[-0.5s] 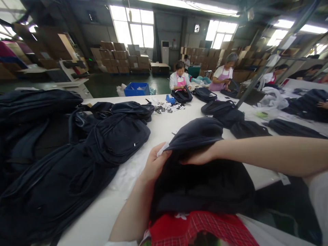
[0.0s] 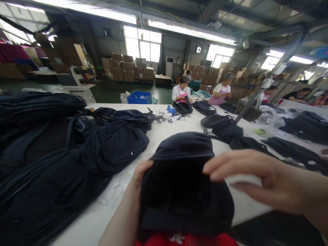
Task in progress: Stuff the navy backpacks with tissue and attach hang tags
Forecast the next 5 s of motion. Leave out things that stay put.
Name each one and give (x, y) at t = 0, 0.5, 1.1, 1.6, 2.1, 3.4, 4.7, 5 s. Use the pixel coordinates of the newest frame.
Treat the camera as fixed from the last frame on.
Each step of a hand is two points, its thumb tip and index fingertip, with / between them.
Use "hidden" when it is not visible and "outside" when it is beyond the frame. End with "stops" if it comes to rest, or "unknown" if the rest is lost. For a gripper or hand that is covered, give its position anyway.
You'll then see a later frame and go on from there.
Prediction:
navy backpack: (186, 184) (152, 172) (146, 177) (146, 177) (149, 178) (149, 176) hidden hidden
small white tissue packet: (132, 160) (110, 157) (158, 168) (157, 168) (144, 167) (102, 203) hidden hidden
left hand: (155, 163)/(159, 157) (125, 160)/(121, 161) (156, 170)/(153, 167) (153, 172)/(153, 173) (140, 170)/(139, 177) (108, 199)/(109, 204) unknown
right hand: (229, 179)/(214, 159) (176, 154)/(176, 145) (163, 158)/(163, 147) (163, 166)/(164, 152) (164, 164)/(165, 151) (167, 161)/(169, 151) (195, 197)/(197, 195) (188, 161)/(189, 161)

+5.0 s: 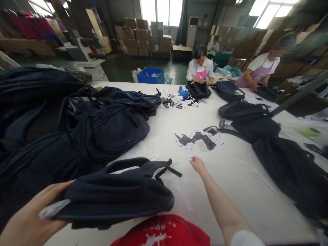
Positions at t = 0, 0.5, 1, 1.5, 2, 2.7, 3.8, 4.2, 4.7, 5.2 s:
black and white hang tags on a string: hidden (198, 138) (198, 142) (155, 169) (142, 215) (148, 208) (137, 193) (129, 202) (137, 208) (137, 211)
small white tissue packet: hidden hidden (116, 180) (132, 185) hidden hidden hidden hidden hidden hidden
right hand: (190, 160)/(192, 159) (193, 144)/(195, 144) (200, 136)/(201, 139) (167, 147)/(168, 152) (136, 186)/(143, 184) (140, 203)/(149, 209) (135, 191)/(142, 196) (143, 164)/(144, 156) (144, 167)/(146, 162) (146, 165)/(146, 161)

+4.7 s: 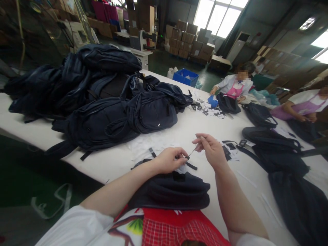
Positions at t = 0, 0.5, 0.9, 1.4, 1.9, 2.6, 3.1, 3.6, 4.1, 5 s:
navy backpack: (172, 189) (172, 189) (172, 189) (164, 186) (173, 183) (171, 177) (170, 179) (169, 185) (159, 182) (159, 182)
black and white hang tags on a string: (182, 163) (182, 164) (170, 146) (160, 133) (105, 208) (159, 181) (151, 193) (146, 192) (134, 189) (157, 162)
small white tissue packet: hidden hidden hidden hidden hidden hidden hidden (140, 180) (126, 189) (136, 187)
left hand: (186, 161)/(188, 160) (185, 160)/(186, 163) (173, 138)/(174, 141) (163, 125)/(163, 128) (121, 185)/(126, 190) (155, 168)/(154, 170) (150, 187)/(151, 187) (153, 170)/(150, 174) (152, 158)/(149, 170) (151, 152)/(148, 157)
right hand: (201, 137)/(196, 136) (201, 136)/(196, 136) (198, 178)/(198, 178) (182, 200)/(178, 213) (176, 180)/(161, 186) (157, 173)/(159, 174) (180, 141)/(181, 151) (181, 216)/(162, 173) (149, 202)/(129, 188) (165, 148)/(156, 139)

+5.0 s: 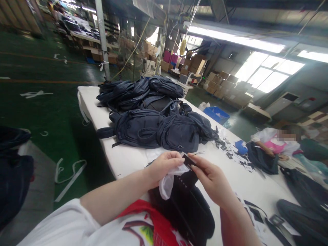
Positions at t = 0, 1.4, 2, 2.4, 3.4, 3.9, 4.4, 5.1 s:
navy backpack: (187, 208) (199, 189) (276, 233) outside stops
navy backpack: (178, 133) (178, 133) (178, 133) (178, 133) (178, 133) (178, 133) (186, 131) (193, 182)
black and white hang tags on a string: (184, 174) (203, 205) hidden hidden hidden hidden hidden hidden
small white tissue packet: (167, 184) hidden hidden hidden (191, 193) hidden hidden (211, 198)
right hand: (194, 166)/(187, 155) (200, 231)/(197, 211) unknown

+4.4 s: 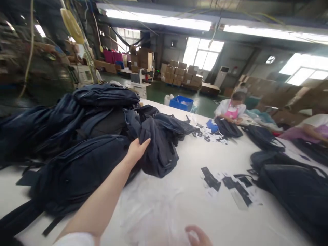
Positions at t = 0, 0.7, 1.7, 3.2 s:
navy backpack: (156, 147) (188, 225) (194, 226) outside
small white tissue packet: hidden outside (270, 224) outside
left hand: (147, 140)/(146, 138) (215, 197)/(207, 206) (189, 244)/(188, 239) outside
right hand: (189, 231)/(187, 229) outside/(211, 245) (260, 217)/(259, 210) outside

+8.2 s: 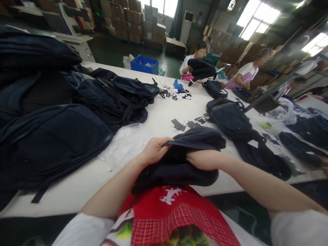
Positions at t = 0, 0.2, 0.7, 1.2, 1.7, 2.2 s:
navy backpack: (179, 159) (168, 154) (162, 150) (158, 151) (160, 153) (157, 152)
left hand: (169, 144)/(175, 144) (155, 139)/(160, 140) (157, 135)/(160, 129) (166, 142)/(163, 143) (143, 135)/(139, 144) (113, 156)/(114, 162)
right hand: (190, 164)/(188, 164) (202, 152)/(198, 148) (186, 137)/(190, 136) (169, 144)/(170, 144) (168, 144)/(170, 144) (175, 144)/(175, 144)

